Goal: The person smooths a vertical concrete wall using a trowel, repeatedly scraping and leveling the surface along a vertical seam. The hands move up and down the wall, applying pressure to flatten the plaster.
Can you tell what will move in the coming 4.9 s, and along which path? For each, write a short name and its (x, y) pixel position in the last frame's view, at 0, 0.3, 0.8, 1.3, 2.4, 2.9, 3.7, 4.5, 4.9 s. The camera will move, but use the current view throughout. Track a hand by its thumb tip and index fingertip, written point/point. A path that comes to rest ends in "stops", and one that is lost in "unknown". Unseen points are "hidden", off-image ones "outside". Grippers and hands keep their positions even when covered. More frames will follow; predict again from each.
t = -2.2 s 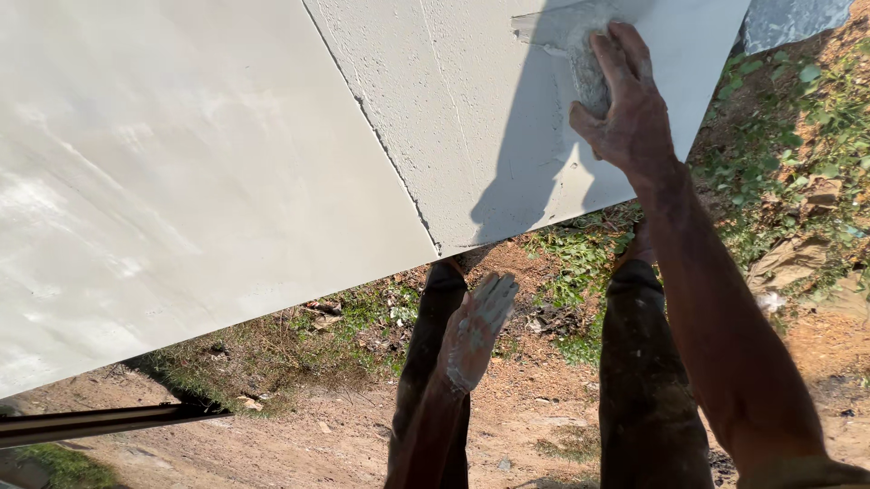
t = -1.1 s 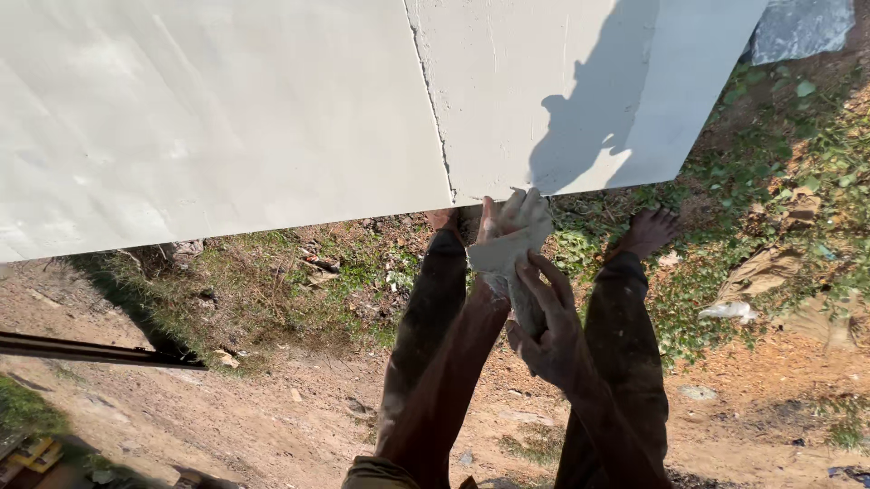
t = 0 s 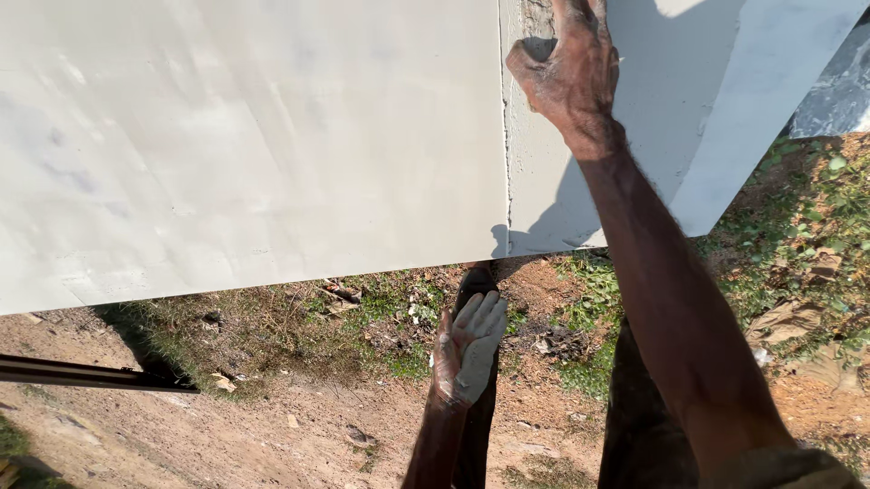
wide T-shaped putty scraper: (538, 19) (537, 26) (537, 160) (604, 313) (742, 391) (773, 72) (731, 73) (609, 268) (584, 332)
left hand: (441, 314)/(479, 295) (443, 313)/(482, 296) (433, 322)/(474, 303) (485, 288)/(507, 264) (630, 252)/(663, 251) (547, 296)/(574, 281) (563, 293)/(587, 281) (526, 294)/(540, 277) (549, 276)/(591, 278)
right hand: (527, 48)/outside (521, 53)/(544, 7) (529, 216)/(547, 164) (629, 364)/(604, 312) (807, 409)/(720, 374) (751, 140)/(775, 75) (715, 88)/(724, 68) (587, 293)/(621, 261) (586, 385)/(600, 331)

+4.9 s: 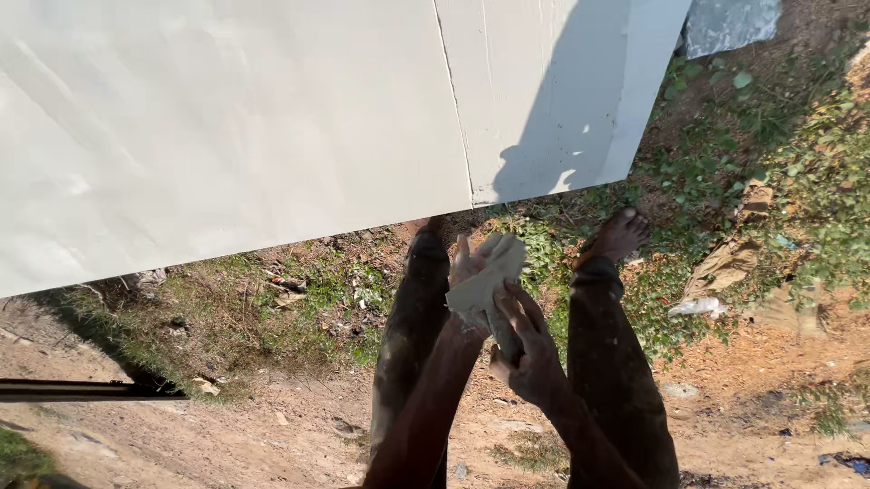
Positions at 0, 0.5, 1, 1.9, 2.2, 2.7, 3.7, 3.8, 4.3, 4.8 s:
wide T-shaped putty scraper: (491, 295) (551, 258) outside outside (504, 167) (613, 283) (523, 279) (543, 292) outside outside
left hand: (463, 241)/(505, 238) (407, 221)/(463, 197) (431, 221)/(473, 205) (414, 228)/(462, 206) (392, 257)/(437, 240) (478, 231)/(520, 219) (371, 266)/(436, 225) (375, 264)/(441, 225) (300, 291)/(364, 261) (295, 299)/(357, 272)
right hand: (499, 351)/(504, 292) (545, 295)/(548, 247) outside (473, 20)/outside (503, 221)/(513, 171) (655, 343)/(611, 287) (571, 323)/(526, 288) (574, 327)/(533, 288) (399, 31)/outside outside

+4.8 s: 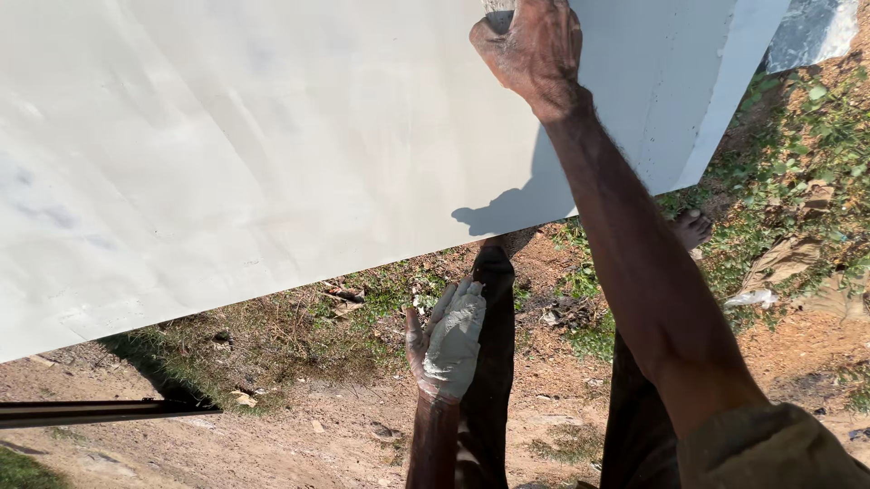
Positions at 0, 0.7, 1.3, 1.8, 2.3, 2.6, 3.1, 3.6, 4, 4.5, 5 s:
wide T-shaped putty scraper: (499, 11) (552, 287) (671, 361) (784, 50) (747, 20) (728, 5) (675, 120) (617, 216) (667, 268) (791, 164) (737, 1)
left hand: (404, 310)/(455, 282) (393, 329)/(444, 291) (557, 194)/(634, 185) (567, 256)/(594, 246) (579, 244)/(606, 232) (580, 241)/(605, 232) (577, 241)/(601, 228) (553, 238)/(569, 218) (594, 246)/(625, 234) (590, 228)/(602, 218) (598, 233)/(609, 213)
right hand: (490, 25)/outside (547, 327)/(555, 289) (734, 393)/(661, 334) (774, 99)/(784, 33) unknown

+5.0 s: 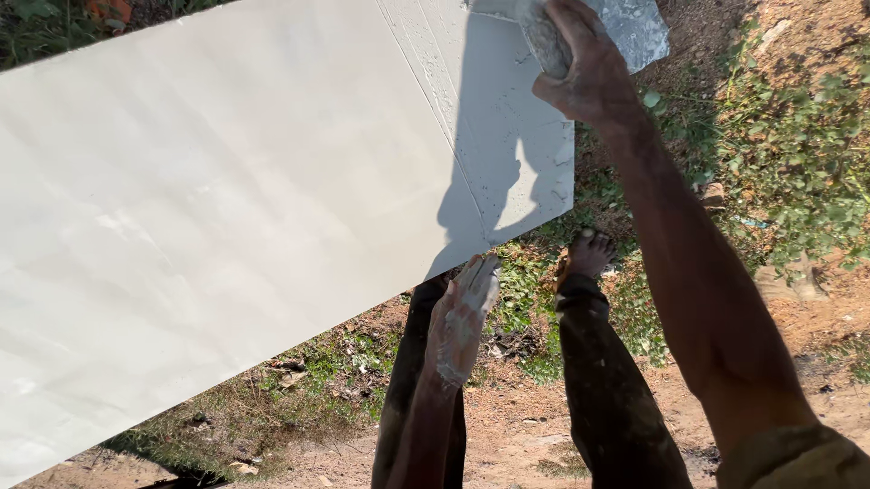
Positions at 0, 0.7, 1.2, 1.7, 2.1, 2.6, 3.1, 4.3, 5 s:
wide T-shaped putty scraper: (538, 22) (553, 0) (543, 7) (534, 13) (534, 88) (536, 78) (532, 202) (493, 348) (629, 287)
left hand: (447, 298)/(473, 264) (447, 286)/(472, 259) (439, 282)/(467, 257) (449, 277)/(477, 257) (441, 285)/(472, 266) (458, 289)/(481, 265) (458, 304)/(482, 279) (427, 289)/(485, 253) (422, 270)/(490, 242)
right hand: (546, 81)/outside (547, 46)/outside unknown

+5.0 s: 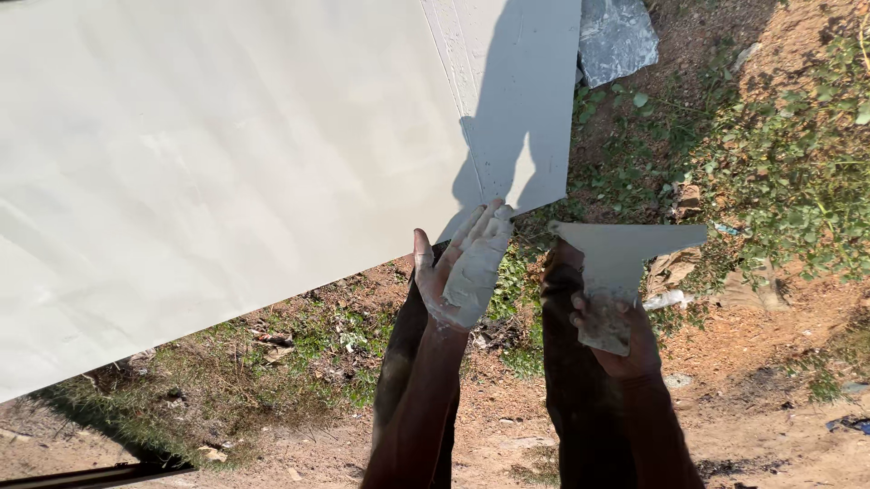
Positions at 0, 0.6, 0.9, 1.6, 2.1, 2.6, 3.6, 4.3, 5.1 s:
wide T-shaped putty scraper: (612, 265) (243, 32) outside (464, 12) (458, 23) (489, 145) (535, 312) hidden hidden
right hand: (611, 294)/(603, 261) (345, 74)/(287, 21) (552, 25)/outside (472, 69)/outside (451, 50)/outside (491, 197)/(495, 143) (550, 369)/(551, 309) unknown

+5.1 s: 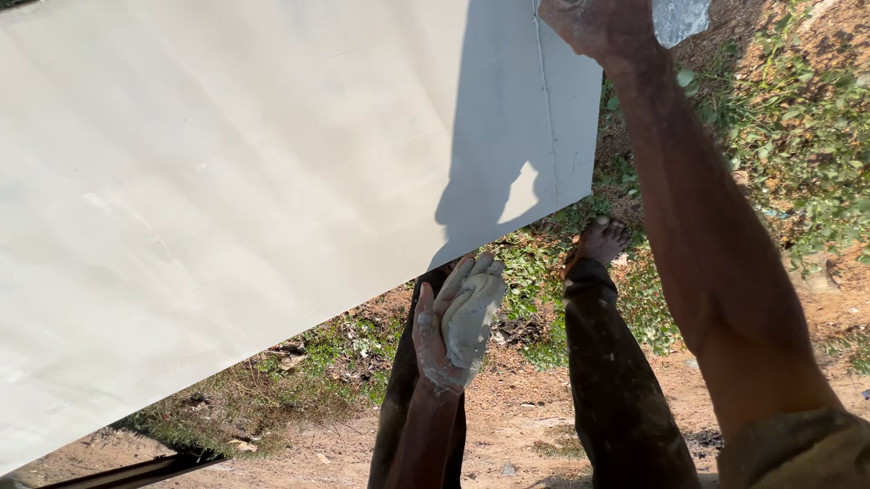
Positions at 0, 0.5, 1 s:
wide T-shaped putty scraper: hidden (556, 223) (744, 359)
left hand: (419, 287)/(469, 258) (405, 286)/(456, 257) (485, 312)/(580, 301)

